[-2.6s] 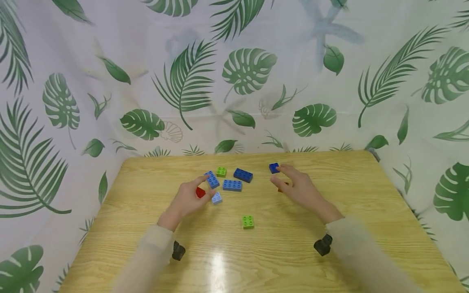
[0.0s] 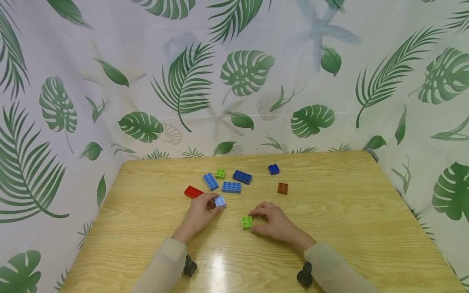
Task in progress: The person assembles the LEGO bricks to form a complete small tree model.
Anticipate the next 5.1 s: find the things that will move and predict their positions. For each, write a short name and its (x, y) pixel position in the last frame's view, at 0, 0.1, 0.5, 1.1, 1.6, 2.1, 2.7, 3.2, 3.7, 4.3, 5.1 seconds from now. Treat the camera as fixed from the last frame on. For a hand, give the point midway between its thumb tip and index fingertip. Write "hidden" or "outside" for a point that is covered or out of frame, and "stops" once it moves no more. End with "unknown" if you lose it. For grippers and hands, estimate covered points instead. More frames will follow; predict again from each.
small pale blue square brick: (220, 201) (222, 202) (230, 206) (240, 212) (245, 216) stops
left hand: (230, 197) (232, 198) (239, 202) (248, 208) (253, 212) (254, 213) stops
right hand: (255, 217) (255, 216) (254, 216) (255, 216) (255, 216) (255, 216) (255, 216) (255, 215) (274, 197) (287, 185) (287, 184)

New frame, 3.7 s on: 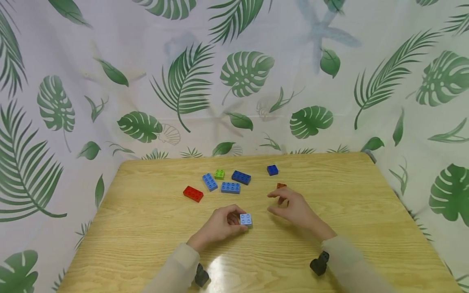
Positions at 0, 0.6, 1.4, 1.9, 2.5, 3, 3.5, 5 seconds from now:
small brown square brick: (281, 186) (281, 186) (281, 188) (281, 190) (268, 195) (257, 202) (250, 210) (245, 217)
right hand: (273, 198) (286, 185) (286, 185) (286, 186) (274, 192) (264, 198) (257, 206) (253, 213)

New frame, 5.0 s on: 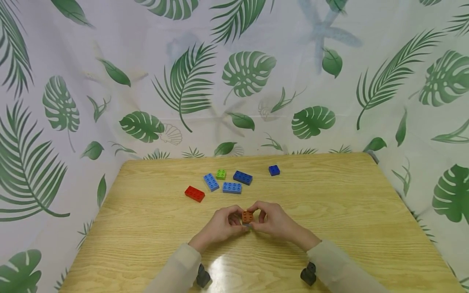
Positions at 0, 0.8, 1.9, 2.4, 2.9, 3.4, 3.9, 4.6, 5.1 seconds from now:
long red brick: (195, 194) (195, 194) (195, 194) (195, 194) (197, 196) (198, 196) (209, 198) (224, 205) (232, 209)
left hand: (254, 216) (254, 215) (207, 187) (206, 188) (207, 191) (210, 193) (219, 195) (232, 202) (240, 206)

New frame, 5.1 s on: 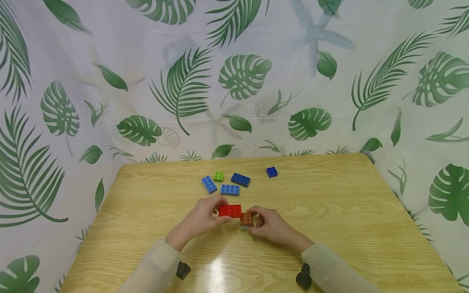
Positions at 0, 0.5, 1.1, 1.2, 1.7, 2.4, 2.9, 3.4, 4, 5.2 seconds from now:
long red brick: (230, 211) (232, 213) (234, 217) stops
long dark blue brick: (240, 180) (240, 180) (240, 180) (240, 180) (240, 180) (240, 180) (240, 180) (240, 180) (241, 181) (253, 184)
left hand: (238, 208) (241, 210) (242, 214) (242, 214) (242, 213) (250, 213) stops
right hand: (252, 216) (251, 216) (251, 217) (251, 217) (251, 216) (258, 211) (255, 187) (251, 180) (252, 179) (261, 185)

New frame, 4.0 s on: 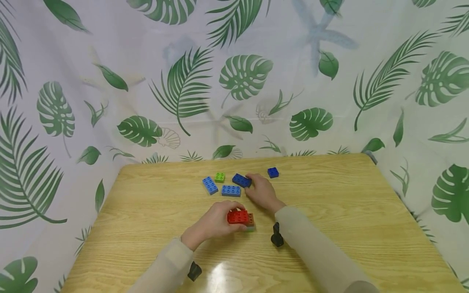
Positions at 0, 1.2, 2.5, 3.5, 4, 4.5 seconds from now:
long dark blue brick: (242, 181) (254, 185) (261, 215) stops
right hand: (253, 179) (262, 185) (267, 210) (262, 211) stops

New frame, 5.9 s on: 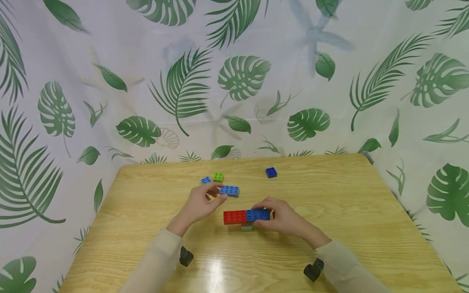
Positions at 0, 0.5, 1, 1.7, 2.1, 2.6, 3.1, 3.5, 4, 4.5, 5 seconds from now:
long medium blue brick: (207, 181) (207, 181) (209, 186) (211, 188) (210, 191) (212, 191) (228, 201) (236, 209) (240, 213) stops
left hand: (234, 188) (215, 183) (216, 181) (219, 183) (217, 189) (219, 191) (232, 200) (240, 206) (243, 210) stops

